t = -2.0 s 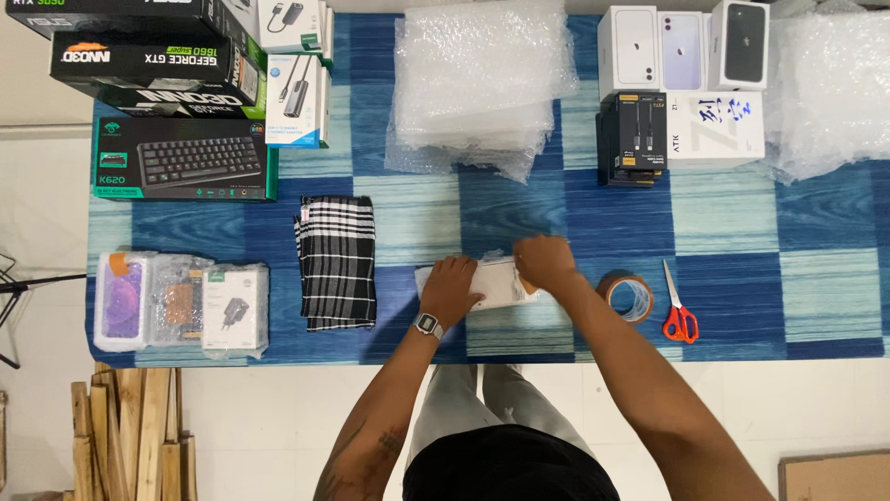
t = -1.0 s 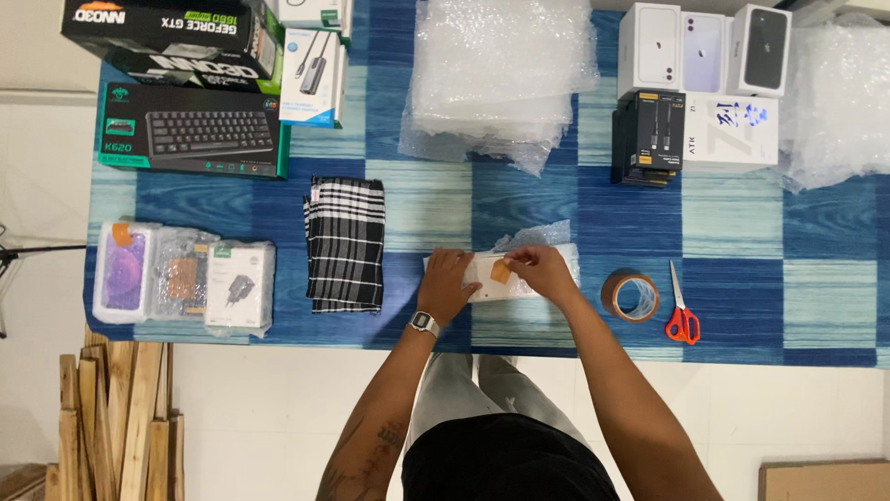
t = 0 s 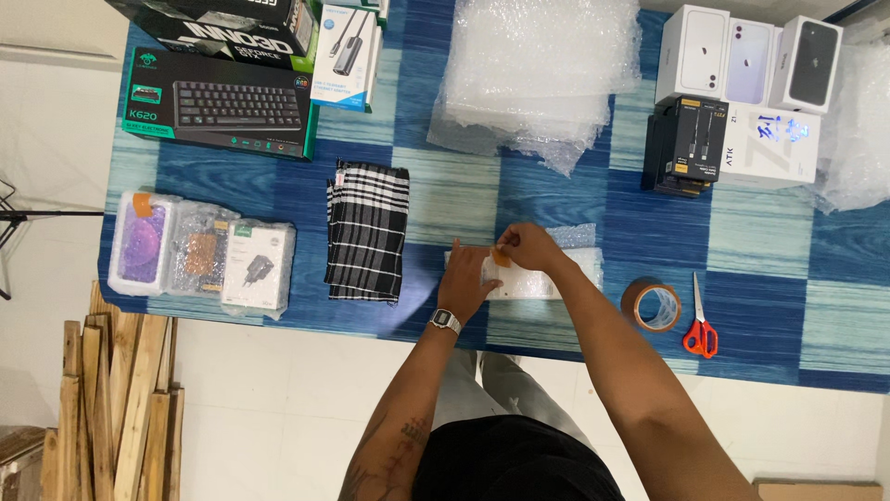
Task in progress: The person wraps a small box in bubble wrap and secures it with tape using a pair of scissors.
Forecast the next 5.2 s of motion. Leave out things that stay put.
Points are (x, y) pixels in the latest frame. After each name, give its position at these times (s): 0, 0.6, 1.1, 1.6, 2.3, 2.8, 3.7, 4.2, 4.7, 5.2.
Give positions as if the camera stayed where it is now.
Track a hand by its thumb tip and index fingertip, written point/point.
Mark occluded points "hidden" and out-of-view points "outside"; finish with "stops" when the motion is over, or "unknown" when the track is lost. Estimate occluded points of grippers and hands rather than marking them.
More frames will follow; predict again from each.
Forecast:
brown packing tape roll: (649, 305) (649, 305) (649, 305) (649, 305) (649, 305) (649, 305) (792, 355) (749, 354) (737, 362) (761, 367)
left hand: (503, 278)/(488, 255) (502, 279)/(490, 256) (503, 280)/(489, 256) (499, 281)/(491, 257) (516, 293)/(499, 294) (633, 335)/(631, 281) (802, 406)/(812, 318) (767, 404)/(776, 323) (762, 416)/(758, 335) (777, 428)/(792, 318)
right hand: (498, 252)/(499, 247) (502, 251)/(502, 230) (498, 258)/(501, 256) (505, 297)/(503, 274) (557, 335)/(557, 321) (675, 329)/(678, 320) (824, 351)/(826, 340) (783, 340)/(777, 336) (771, 347)/(766, 341) (808, 343)/(792, 337)

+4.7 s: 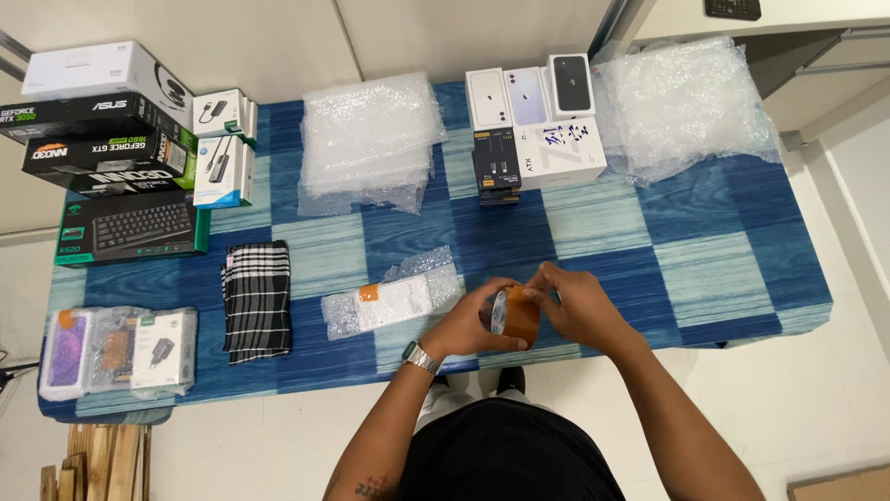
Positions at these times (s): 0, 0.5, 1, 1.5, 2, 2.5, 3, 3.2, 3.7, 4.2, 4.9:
brown packing tape roll: (515, 315) (518, 310) (526, 328) (529, 339) (517, 331) (497, 325) (508, 309) (515, 312) (509, 316) (506, 318) (515, 306)
orange-handled scissors: (567, 315) (567, 315) (567, 315) (567, 315) (564, 303) (558, 298) (596, 289) (588, 287) (578, 283) (576, 281) (593, 267)
left hand: (526, 351)/(523, 287) (524, 353)/(522, 262) (537, 368)/(539, 275) (541, 374)/(549, 303) (521, 371)/(525, 290) (503, 360)/(505, 281) (512, 345)/(519, 264) (516, 345)/(525, 265) (511, 357)/(522, 267) (510, 359)/(520, 271) (532, 346)/(533, 254)
right hand: (528, 293)/(529, 290) (531, 277)/(533, 278) (549, 293)/(548, 234) (552, 294)/(550, 246) (558, 318)/(570, 310) (564, 317)/(575, 302) (615, 326)/(579, 298) (608, 323)/(577, 290) (599, 319)/(570, 283) (601, 316)/(571, 275) (599, 307)/(593, 282)

